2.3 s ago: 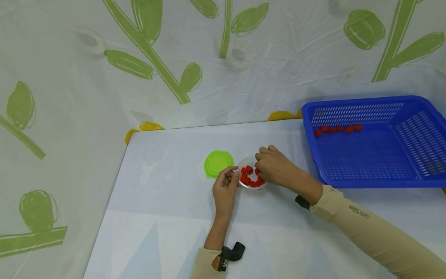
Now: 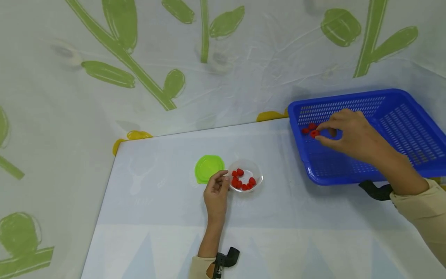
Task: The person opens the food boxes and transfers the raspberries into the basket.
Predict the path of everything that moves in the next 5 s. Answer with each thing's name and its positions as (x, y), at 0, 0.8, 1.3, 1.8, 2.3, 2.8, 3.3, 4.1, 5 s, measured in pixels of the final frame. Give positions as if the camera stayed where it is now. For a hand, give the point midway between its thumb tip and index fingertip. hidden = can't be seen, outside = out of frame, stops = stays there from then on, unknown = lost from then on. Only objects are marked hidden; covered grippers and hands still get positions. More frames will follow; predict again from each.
red raspberry: (315, 134) (346, 115) (353, 113) (353, 117) (354, 120) (352, 124) (351, 128) stops
right hand: (319, 139) (348, 117) (355, 113) (355, 116) (356, 121) (352, 123) (350, 114) (316, 134) (269, 161)

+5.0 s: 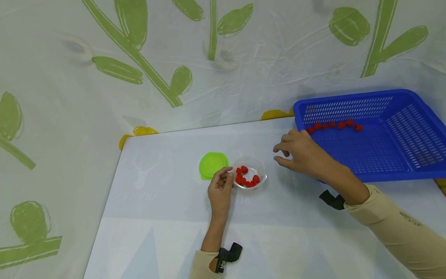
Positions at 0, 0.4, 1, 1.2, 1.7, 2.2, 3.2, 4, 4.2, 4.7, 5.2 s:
red raspberry: (244, 169) (244, 169) (244, 169) (244, 169) (243, 170) (244, 170) (259, 161) (303, 132) (310, 127) (316, 122) (315, 123)
right hand: (274, 158) (260, 169) (249, 173) (247, 173) (246, 169) (246, 169) (261, 163) (307, 137) (316, 133) (320, 126) (319, 125)

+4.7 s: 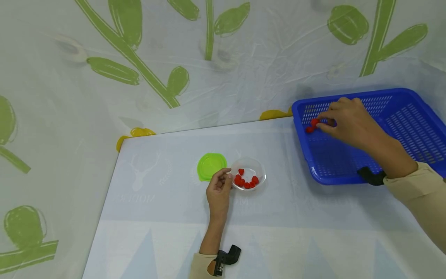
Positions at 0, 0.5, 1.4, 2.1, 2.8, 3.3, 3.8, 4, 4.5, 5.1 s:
red raspberry: (314, 122) (314, 123) (311, 131) (309, 137) stops
right hand: (318, 126) (317, 125) (315, 136) (313, 134) (303, 131) (275, 151) (251, 174) (246, 179) (241, 183) (241, 180)

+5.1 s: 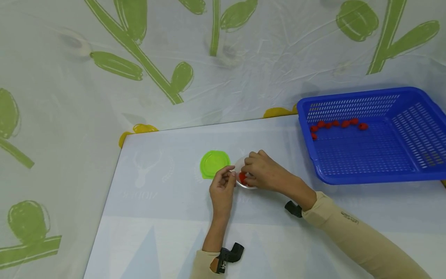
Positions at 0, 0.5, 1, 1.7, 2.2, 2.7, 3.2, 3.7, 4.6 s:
red raspberry: (242, 177) (250, 170) (274, 155) (314, 126) (325, 118) (326, 119) (323, 124) (323, 125) (323, 132)
right hand: (245, 178) (251, 174) (275, 159) (317, 133) (328, 123) (327, 124) (327, 128) (328, 132) (325, 135)

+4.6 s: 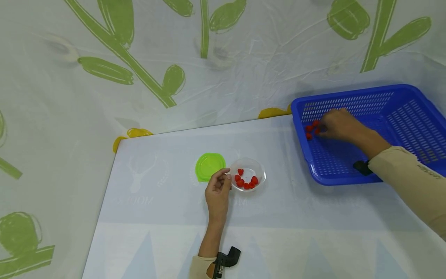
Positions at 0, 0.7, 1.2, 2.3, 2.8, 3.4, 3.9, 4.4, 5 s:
red raspberry: (240, 183) (240, 183) (240, 183) (240, 183) (240, 183) (240, 183) (239, 182) (240, 181) (244, 174)
right hand: (320, 135) (318, 134) (321, 130) (274, 157) (251, 176) (243, 183) (242, 185) (243, 186) (244, 178)

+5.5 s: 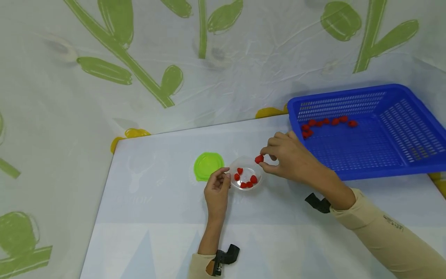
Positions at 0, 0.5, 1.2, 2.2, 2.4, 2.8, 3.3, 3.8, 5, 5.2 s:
red raspberry: (259, 159) (287, 137) (312, 119) (317, 121) (316, 123) (317, 127) (317, 130) stops
right hand: (261, 163) (290, 143) (315, 122) (319, 124) (319, 126) (320, 129) (319, 133) (317, 127) (276, 148) (268, 155)

